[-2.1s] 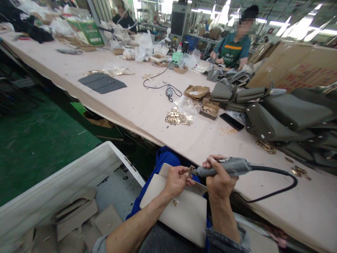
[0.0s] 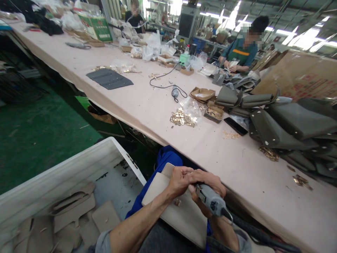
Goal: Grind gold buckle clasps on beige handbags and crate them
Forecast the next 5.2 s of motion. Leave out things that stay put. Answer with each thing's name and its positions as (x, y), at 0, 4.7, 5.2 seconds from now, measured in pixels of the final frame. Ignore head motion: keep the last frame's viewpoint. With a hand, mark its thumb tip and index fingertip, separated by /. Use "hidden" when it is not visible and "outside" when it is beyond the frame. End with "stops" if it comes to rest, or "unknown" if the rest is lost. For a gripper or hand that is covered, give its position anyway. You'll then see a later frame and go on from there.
beige handbag: (107, 217) (120, 194) (118, 177)
left hand: (198, 177)/(197, 176) (112, 189)/(110, 192) (131, 192)/(130, 198)

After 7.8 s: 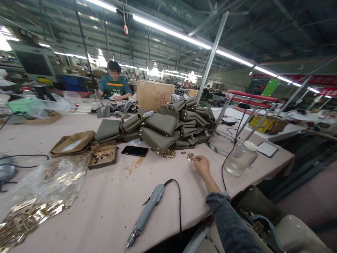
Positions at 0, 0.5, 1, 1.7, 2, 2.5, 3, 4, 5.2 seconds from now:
small gold clasp plate: (192, 158) (191, 159) (183, 204) outside outside outside outside outside outside
right hand: (194, 158)/(195, 159) (192, 159)/(192, 160) (184, 203)/(185, 195) outside outside outside outside outside outside

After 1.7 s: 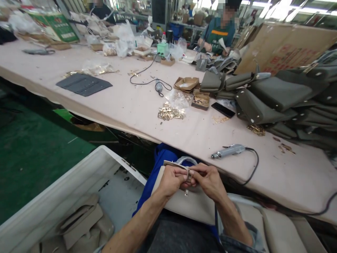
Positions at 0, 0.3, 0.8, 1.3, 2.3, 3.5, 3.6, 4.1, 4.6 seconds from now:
small gold clasp plate: (189, 175) (187, 178) (186, 181) (187, 184) (188, 185) (190, 185) (191, 186) (190, 185) (187, 178)
left hand: (194, 178)/(195, 177) (190, 178)/(192, 180) (189, 179)/(188, 178) (190, 177)/(187, 182) (190, 180)/(186, 181) (194, 180)/(188, 184) (194, 180)/(188, 184) (193, 181)/(187, 184) (187, 170)/(183, 179)
right hand: (189, 171)/(188, 171) (186, 172)/(187, 172) (188, 182)/(188, 181) (188, 184)/(189, 190) (188, 186)/(189, 192) (194, 189)/(198, 189) (194, 190)/(195, 188) (201, 189)/(205, 183) (196, 181)/(190, 180)

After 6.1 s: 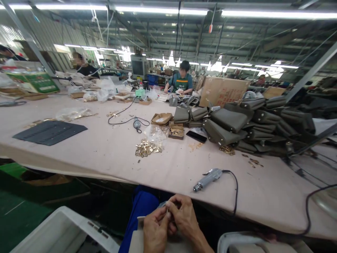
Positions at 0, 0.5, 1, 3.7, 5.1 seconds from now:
grey corded electric screwdriver: (209, 179) (208, 179) (210, 177) hidden (208, 160)
beige handbag: (161, 240) (172, 225) (172, 225) (154, 224) (140, 240)
small gold clasp plate: (170, 212) (171, 206) (172, 204) (166, 202) (167, 211)
left hand: (174, 212)/(174, 210) (173, 207)/(173, 211) (174, 207)/(174, 210) (170, 202)/(173, 210) (168, 211)/(167, 216)
right hand: (167, 202)/(168, 209) (203, 175)/(209, 177) (207, 170)/(212, 172) unknown

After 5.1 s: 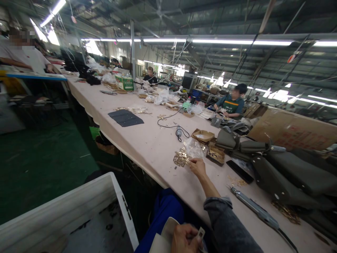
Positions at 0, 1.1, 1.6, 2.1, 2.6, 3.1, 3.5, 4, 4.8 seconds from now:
beige handbag: (171, 242) (193, 247) outside outside outside outside outside outside outside
small gold clasp plate: (201, 234) (202, 226) hidden hidden hidden hidden hidden hidden hidden
gold rectangular buckle frame: (186, 162) (213, 209) (223, 227) (214, 226) (207, 227) (205, 228) (205, 228) (205, 230) (207, 235)
left hand: (204, 234)/(199, 239) (209, 230)/(206, 239) unknown
right hand: (189, 162)/(189, 164) (217, 210)/(214, 205) (226, 223)/(221, 224) (221, 221)/(217, 220) (211, 224)/(209, 222) (210, 224)/(208, 222) (209, 224)/(206, 223) (209, 224)/(206, 224) (211, 234)/(205, 230)

